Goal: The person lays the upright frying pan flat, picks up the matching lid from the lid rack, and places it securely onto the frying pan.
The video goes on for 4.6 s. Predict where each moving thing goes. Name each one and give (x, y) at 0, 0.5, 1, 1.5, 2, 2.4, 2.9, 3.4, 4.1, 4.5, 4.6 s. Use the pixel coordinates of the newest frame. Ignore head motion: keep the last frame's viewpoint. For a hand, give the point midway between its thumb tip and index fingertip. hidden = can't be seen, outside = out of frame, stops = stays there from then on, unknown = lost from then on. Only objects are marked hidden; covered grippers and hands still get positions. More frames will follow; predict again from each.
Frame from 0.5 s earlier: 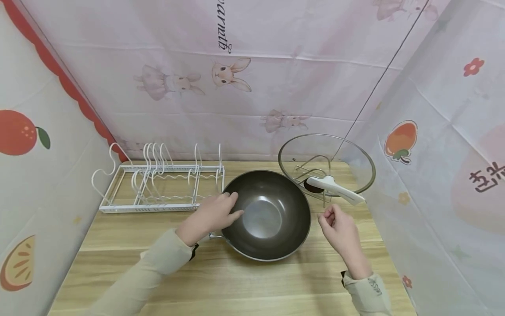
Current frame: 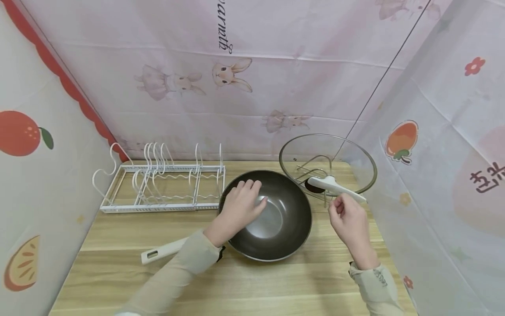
left hand: (258, 193) (273, 184) (288, 184) (302, 181) stops
right hand: (331, 205) (336, 191) (335, 187) (333, 186) (331, 186) stops

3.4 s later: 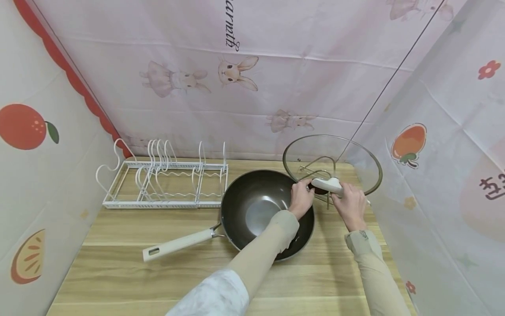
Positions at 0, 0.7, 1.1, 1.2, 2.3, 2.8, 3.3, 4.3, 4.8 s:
glass lid with white handle: (333, 166) (332, 166) (332, 166) (333, 166) (335, 162) (339, 158) (341, 155) (347, 151) (351, 148)
left hand: (310, 183) (309, 183) (309, 184) (309, 183) (310, 183) (309, 184) (308, 184) (305, 193) (283, 205)
right hand: (333, 188) (332, 187) (332, 187) (332, 187) (334, 184) (338, 180) (340, 179) (345, 177) (349, 175)

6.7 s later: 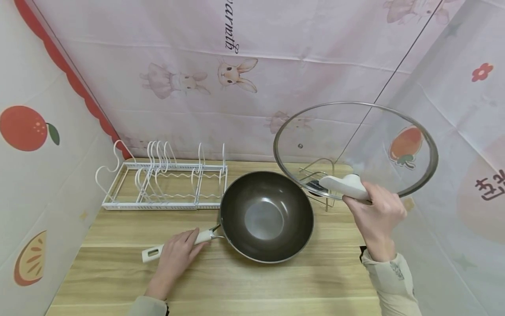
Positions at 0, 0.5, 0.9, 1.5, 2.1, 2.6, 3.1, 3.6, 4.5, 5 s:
glass lid with white handle: (356, 151) (347, 156) (339, 157) (323, 162) (311, 168) (301, 176) (292, 182) (284, 190) (276, 202) (273, 208)
right hand: (353, 187) (347, 192) (342, 195) (333, 197) (328, 198) (320, 201) (311, 200) (303, 201) (291, 208) (287, 209)

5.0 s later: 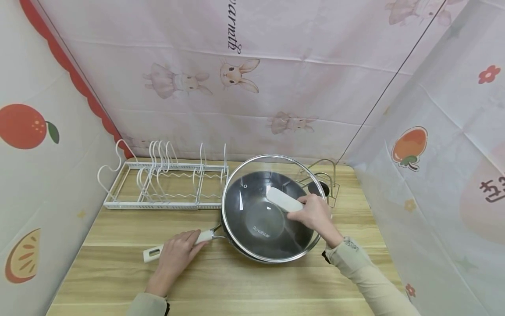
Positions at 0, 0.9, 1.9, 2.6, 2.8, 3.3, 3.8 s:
glass lid with white handle: (274, 209) (269, 216) stops
right hand: (289, 210) (282, 216) stops

